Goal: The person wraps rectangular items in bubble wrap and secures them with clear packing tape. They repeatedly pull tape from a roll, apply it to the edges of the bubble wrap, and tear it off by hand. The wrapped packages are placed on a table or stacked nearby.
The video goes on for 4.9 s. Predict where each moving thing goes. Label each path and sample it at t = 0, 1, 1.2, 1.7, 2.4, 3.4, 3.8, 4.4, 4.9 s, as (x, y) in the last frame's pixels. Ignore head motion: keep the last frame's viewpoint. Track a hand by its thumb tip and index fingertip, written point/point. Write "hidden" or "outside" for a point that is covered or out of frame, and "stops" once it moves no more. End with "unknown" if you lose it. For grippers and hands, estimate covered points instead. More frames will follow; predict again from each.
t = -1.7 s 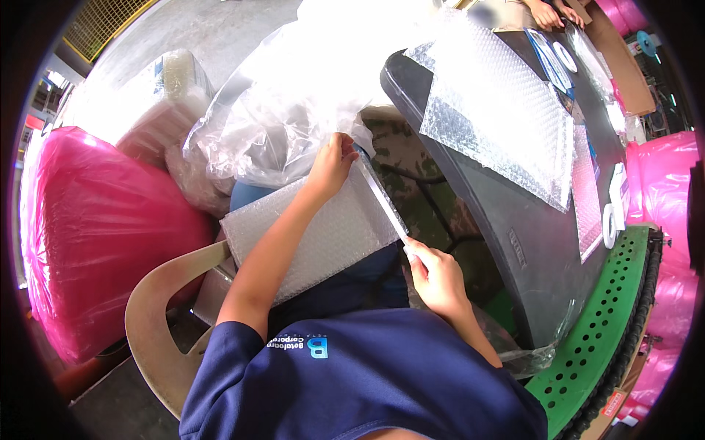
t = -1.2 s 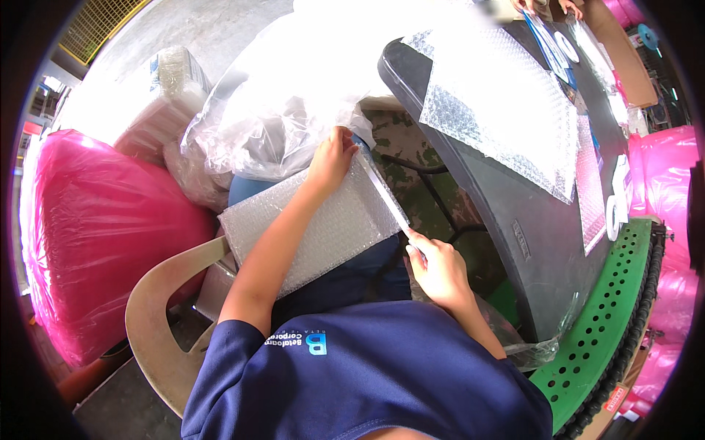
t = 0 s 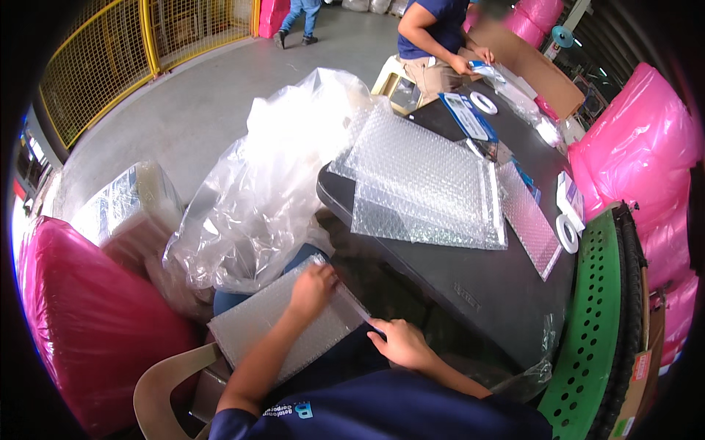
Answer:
white tape roll: (380, 330) (383, 330) (376, 315) (389, 338) (371, 309) (397, 308) (380, 306) (377, 329) (369, 333)
clear bubble wrap pouch: (286, 324) (280, 323) (279, 325) (276, 321) (277, 318) (281, 318) (272, 320) (428, 167) (429, 183)
left hand: (334, 289)/(336, 274) (355, 323)/(358, 311) (359, 321)/(359, 313) (360, 321)/(358, 313) (354, 320)/(356, 312) (353, 338)/(359, 325) (290, 320)/(287, 299) (467, 248)/(477, 217) (363, 329)/(361, 304)
right hand: (371, 334)/(371, 321) (384, 318)/(378, 308) (382, 314)/(375, 304) (375, 312)/(371, 310) (368, 319)/(367, 314) (391, 319)/(393, 318) (376, 315)/(377, 312) (362, 325)/(364, 321) (378, 318)/(364, 318)

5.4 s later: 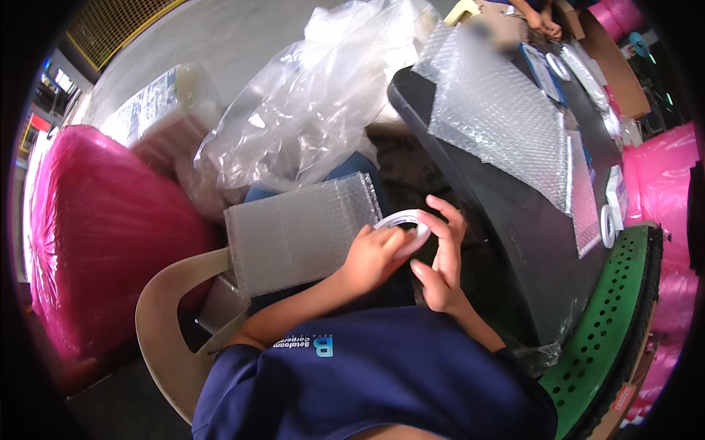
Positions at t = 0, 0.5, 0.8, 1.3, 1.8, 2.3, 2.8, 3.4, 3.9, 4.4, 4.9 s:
white tape roll: (401, 233) (407, 241) (396, 255) (396, 257) (390, 283) (395, 281) (396, 281) (395, 280) (394, 278) (391, 274) (397, 264)
left hand: (408, 254)/(408, 238) (374, 210)/(372, 204) (368, 211)/(369, 211) (364, 214)/(356, 205) (353, 174)/(340, 161) (352, 177)/(340, 164) (352, 177)/(341, 165) (353, 176)/(341, 163) (353, 177)/(343, 159) (375, 225)/(353, 178) (369, 237)/(367, 207)
right hand: (420, 259)/(417, 215) (407, 245)/(404, 230) (396, 262)/(388, 243) (394, 266)/(388, 244) (384, 294)/(378, 268) (387, 291)/(384, 266) (386, 292)/(385, 266) (386, 293)/(386, 265) (384, 288)/(386, 263) (382, 284)/(384, 261) (397, 265)/(392, 258)

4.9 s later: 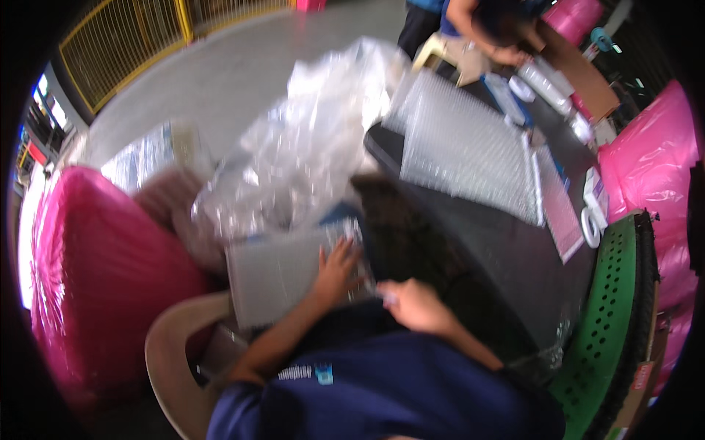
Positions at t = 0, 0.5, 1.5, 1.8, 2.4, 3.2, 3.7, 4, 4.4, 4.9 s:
white tape roll: (390, 299) (391, 284) (390, 286) (398, 278) (406, 284) (393, 297) (384, 295) (382, 301) (396, 298) (371, 286)
clear bubble wrap pouch: (295, 273) (299, 276) (298, 276) (298, 275) (297, 274) (294, 276) (432, 118) (481, 147) (502, 145) (502, 145)
left hand: (363, 278)/(357, 250) (367, 289)/(368, 284) (370, 288)/(370, 284) (370, 290)/(369, 285) (365, 289)/(367, 282) (337, 297)/(335, 278) (466, 175)/(488, 154) (517, 200)/(515, 190) (465, 247)/(450, 234) (362, 291)/(356, 285)
right hand: (390, 299)/(385, 294) (383, 290)/(385, 275) (382, 291)/(384, 285) (381, 286)/(382, 284) (384, 299)/(388, 300) (377, 306)/(371, 289) (367, 305)/(362, 290) (368, 305)/(363, 280) (376, 294)/(379, 278) (346, 311)/(342, 261)

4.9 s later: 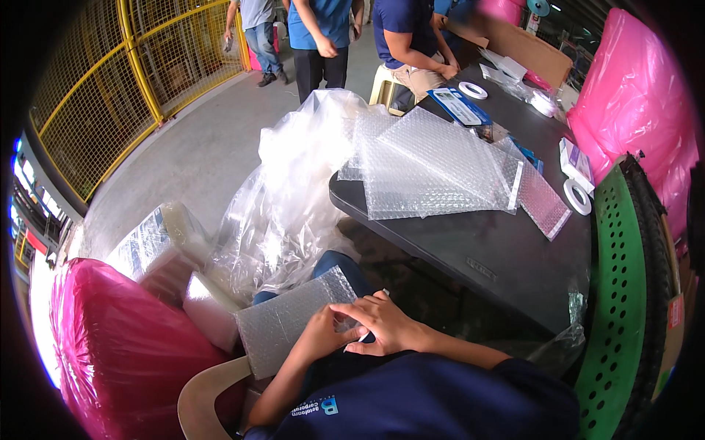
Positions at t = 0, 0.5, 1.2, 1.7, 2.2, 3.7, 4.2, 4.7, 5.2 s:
white tape roll: (369, 321) (312, 301) (370, 277) (383, 218) (359, 235) (319, 289) (325, 289) (316, 293) (312, 292)
clear bubble wrap pouch: (452, 157) (452, 157) (436, 159) (448, 165) (478, 158) hidden hidden hidden hidden
stack of bubble wrap pouches: (432, 165) (432, 165) (420, 163) (417, 167) (441, 148) (517, 125) (512, 122) (517, 125) (480, 170)
left hand: (362, 328)/(358, 324) (313, 290)/(323, 288) (385, 286)/(382, 233) (408, 192)/(394, 197) (384, 223)/(345, 197) (320, 276)/(309, 251) (325, 278)/(315, 253) (316, 281)/(307, 260) (311, 278)/(300, 257)
right hand: (349, 349)/(335, 306) (359, 329)/(313, 251) (431, 138)/(442, 121) (446, 136)/(451, 139) (488, 130)/(475, 98) (495, 151)/(469, 129) (487, 175)/(456, 155) (507, 119)/(480, 82) (472, 168)/(451, 120)

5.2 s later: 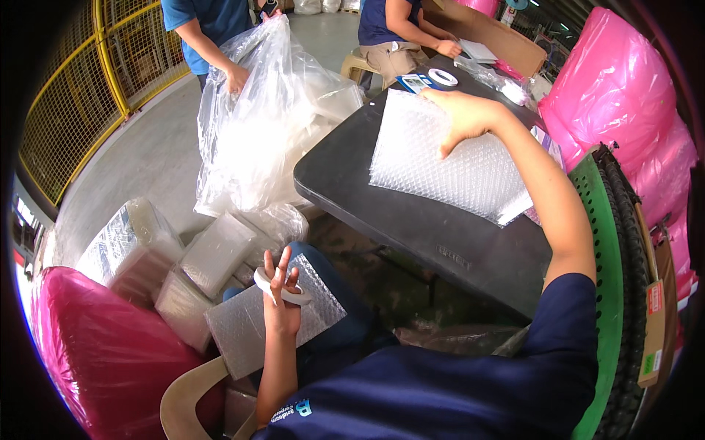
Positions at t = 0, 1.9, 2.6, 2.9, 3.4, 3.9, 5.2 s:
white tape roll: (281, 287) (271, 317) (272, 319) (268, 320) (319, 340) (353, 290) (373, 313)
stack of bubble wrap pouches: (452, 156) (459, 170) stops
narrow pinkish bubble wrap pouch: (535, 213) (530, 180) (533, 111) (496, 148) hidden hidden hidden
left hand: (279, 273)/(267, 251) (269, 298)/(272, 287) (268, 299)/(276, 292) (267, 300)/(276, 295) (316, 364)/(339, 362) (290, 320)/(256, 291) (326, 294)/(316, 291)
right hand: (444, 154)/(422, 105) (538, 175)/(537, 177) (605, 138)/(607, 135) (544, 159)/(547, 158) (420, 274)/(412, 249) (364, 275)/(361, 271) (371, 311)/(364, 307)

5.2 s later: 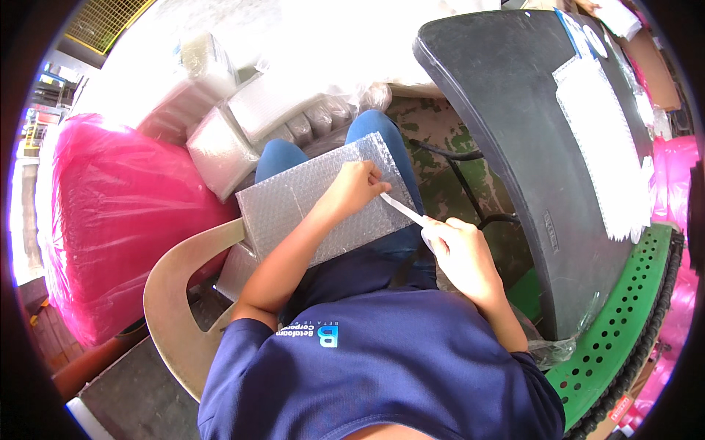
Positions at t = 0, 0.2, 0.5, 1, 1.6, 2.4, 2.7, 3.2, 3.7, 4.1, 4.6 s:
white tape roll: (434, 236) (436, 236) (434, 236) (434, 240) (426, 240) (419, 244) stops
left hand: (388, 185)/(377, 176) (385, 195)/(378, 183) (384, 197)/(382, 192) (380, 199)/(381, 193) (375, 161)/(374, 154) (378, 138)/(380, 118) (379, 138)/(380, 117) (377, 137)/(379, 116) (379, 137)/(377, 114) (398, 225)/(407, 203) (401, 214)/(382, 144)
right hand: (433, 235)/(427, 225) (432, 234)/(430, 224) (431, 233)/(429, 219) (432, 237)/(429, 223) (423, 246)/(416, 219) (415, 259)/(411, 229) (415, 259)/(411, 230) (415, 258)/(413, 231) (416, 256)/(414, 230) (419, 254)/(416, 230) (419, 247)/(417, 227)

